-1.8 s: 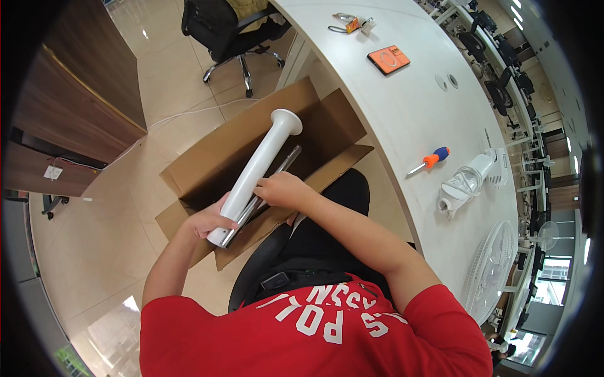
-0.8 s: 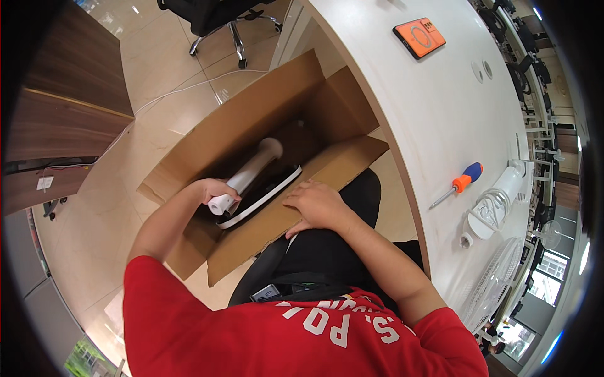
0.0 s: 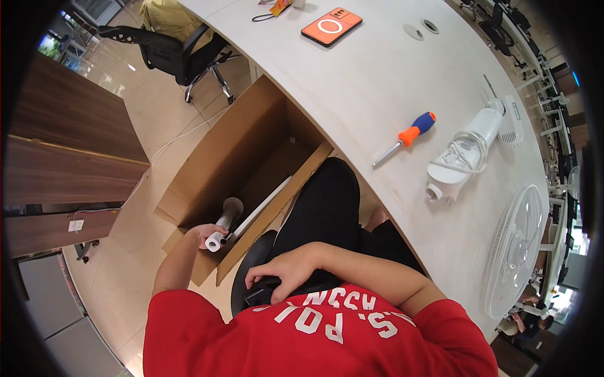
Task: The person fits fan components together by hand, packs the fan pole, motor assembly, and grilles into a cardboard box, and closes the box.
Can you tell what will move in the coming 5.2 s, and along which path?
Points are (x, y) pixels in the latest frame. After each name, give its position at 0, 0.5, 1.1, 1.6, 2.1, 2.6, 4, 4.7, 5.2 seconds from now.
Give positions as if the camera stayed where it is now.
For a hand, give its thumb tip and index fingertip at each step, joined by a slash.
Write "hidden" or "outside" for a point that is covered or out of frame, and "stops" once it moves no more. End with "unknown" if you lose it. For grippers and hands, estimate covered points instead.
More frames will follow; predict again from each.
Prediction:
white fan pole with chrome tube: (224, 223) (224, 225) (223, 227) (224, 225) (225, 224) (233, 218) (257, 191) (269, 201) (267, 203)
left hand: (227, 232)/(226, 235) (227, 232)/(226, 235) (229, 233)/(228, 235) (228, 231)/(227, 233) (231, 228)/(231, 230) (239, 220)/(237, 222) (264, 199)/(266, 192) (279, 198)/(268, 187) (273, 203)/(265, 195)
right hand: (274, 302)/(250, 283) (330, 308)/(314, 281) (336, 293)/(341, 290) (399, 322)/(391, 319) (372, 301)/(380, 280) (233, 228)/(230, 213) (267, 166)/(270, 171) (259, 157)/(262, 152) (278, 169)/(281, 162)

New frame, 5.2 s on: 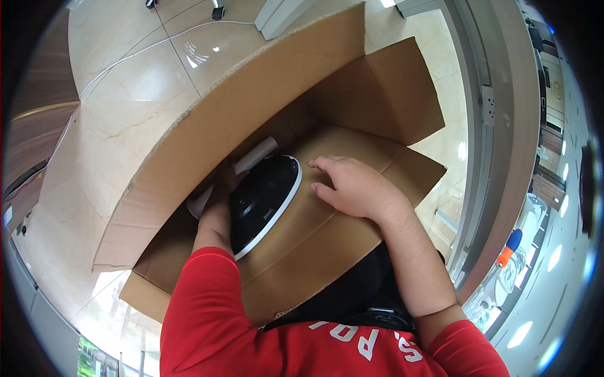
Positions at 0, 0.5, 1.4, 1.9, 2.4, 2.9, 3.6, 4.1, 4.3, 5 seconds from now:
left hand: (246, 172)/(235, 157) (228, 187)/(220, 169) (236, 183)/(229, 160) (225, 191)/(214, 170) (222, 195)/(213, 175) (237, 178)/(233, 158) (227, 191)/(222, 170) (232, 190)/(224, 163) (235, 190)/(225, 164) (228, 189)/(220, 166)

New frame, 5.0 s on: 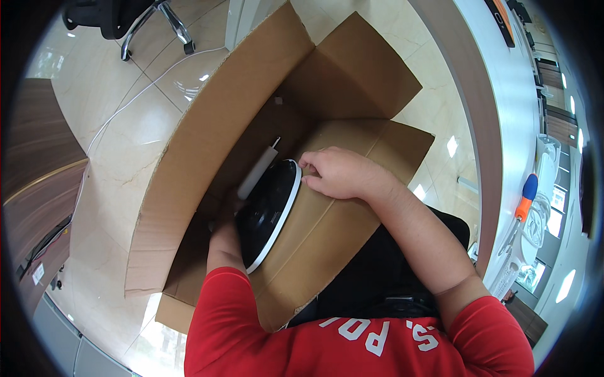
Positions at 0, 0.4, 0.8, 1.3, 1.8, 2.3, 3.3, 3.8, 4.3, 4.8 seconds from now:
white fan pole with chrome tube: (246, 186) (243, 184) (242, 182) (240, 173) hidden hidden hidden hidden hidden hidden
white fan motor assembly: (540, 200) (540, 200) (540, 200) (540, 200) (540, 200) (542, 176) hidden (266, 308) (247, 199) (253, 160)
left hand: (249, 204)/(237, 184) (249, 201)/(234, 182) (251, 197)/(231, 180) (239, 185)/(222, 170) (273, 187)/(251, 149) (532, 234)/(537, 174) unknown

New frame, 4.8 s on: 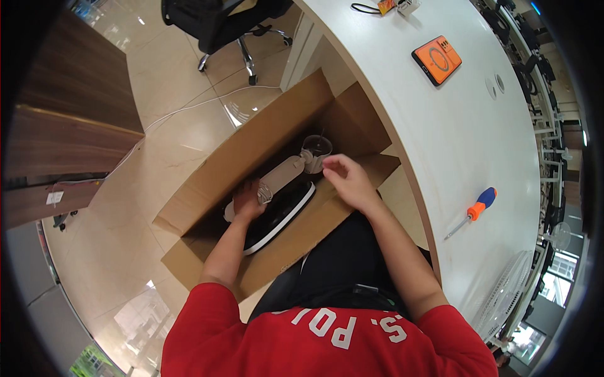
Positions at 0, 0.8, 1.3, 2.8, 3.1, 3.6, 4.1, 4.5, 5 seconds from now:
white fan grilles with clear blade: (504, 297) (504, 297) (504, 297) (504, 297) (504, 297) (497, 303) (501, 295) (492, 245) (311, 261)
small white fan blade cap: (506, 288) (506, 288) (506, 288) (506, 288) (506, 288) (505, 289) (506, 277) (453, 202) (311, 247)
left hand: (264, 205)/(258, 181) (263, 212)/(257, 191) (268, 209)/(260, 190) (476, 367)/(486, 371) (465, 300)/(475, 296) (466, 297)/(474, 293) (489, 277)/(503, 248) (474, 331)/(548, 271) (318, 341)/(360, 293)
right hand: (324, 172)/(324, 163) (322, 189)/(323, 182) (322, 186)/(322, 182) (466, 349)/(464, 337) (476, 347)/(473, 333) (469, 342)/(473, 331) (461, 347)/(474, 333) (467, 324)/(480, 301) (412, 325)/(415, 286)

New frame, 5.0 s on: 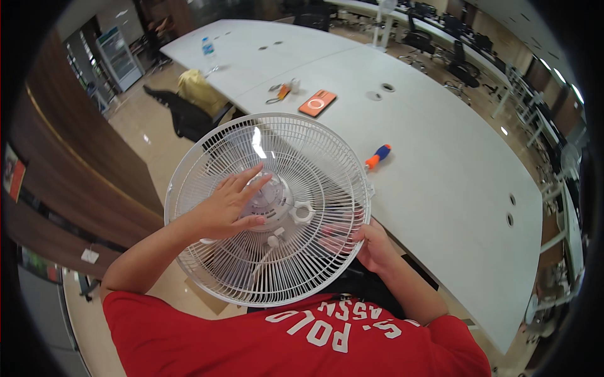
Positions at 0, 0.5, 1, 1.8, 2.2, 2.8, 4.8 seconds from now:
white fan grilles with clear blade: (267, 207) (263, 215) (266, 219) (272, 243) (266, 235) (267, 245) (257, 234)
cardboard box: (215, 287) (215, 287) (215, 287) (215, 287) (215, 287) (215, 287) (244, 206)
small white fan blade cap: (266, 206) (215, 242) (230, 222) hidden hidden hidden hidden
left hand: (262, 220)/(267, 177) (210, 253)/(208, 237) (221, 230)/(221, 215) (270, 241)/(270, 222) (271, 234)/(271, 227) (265, 238)/(267, 240) (213, 266)/(199, 264)
right hand: (355, 238)/(341, 211) (348, 240)/(338, 216) (347, 243)/(337, 219) (317, 221)/(309, 223) (274, 214)/(275, 220) (274, 218)/(274, 226) (332, 171)/(329, 173)

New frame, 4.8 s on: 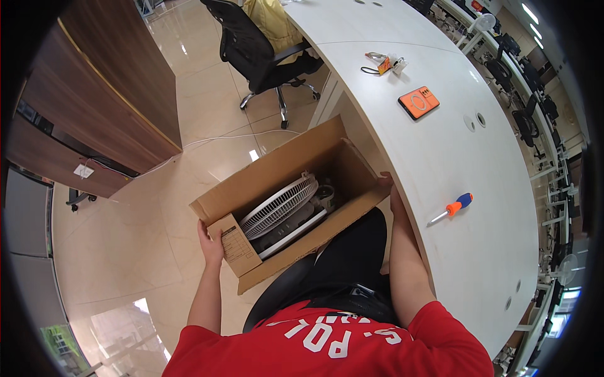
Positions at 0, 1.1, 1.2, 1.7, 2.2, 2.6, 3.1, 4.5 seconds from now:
cardboard box: (293, 203) (287, 196) (287, 197) (292, 194) (344, 169) (352, 169) hidden hidden
left hand: (217, 228)/(203, 221) (217, 218)/(216, 211) (219, 218)/(216, 210) (221, 208)/(222, 206) (329, 169)/(313, 166) (363, 163)/(350, 158) (330, 150)/(328, 144) (470, 284)/(480, 271)
right hand: (389, 174)/(383, 173) (354, 172)/(371, 153) (351, 179)/(365, 158) (349, 175)/(364, 160) (352, 172)/(371, 161) (364, 183)/(372, 174) (404, 244)/(393, 224) (473, 302)/(479, 300)

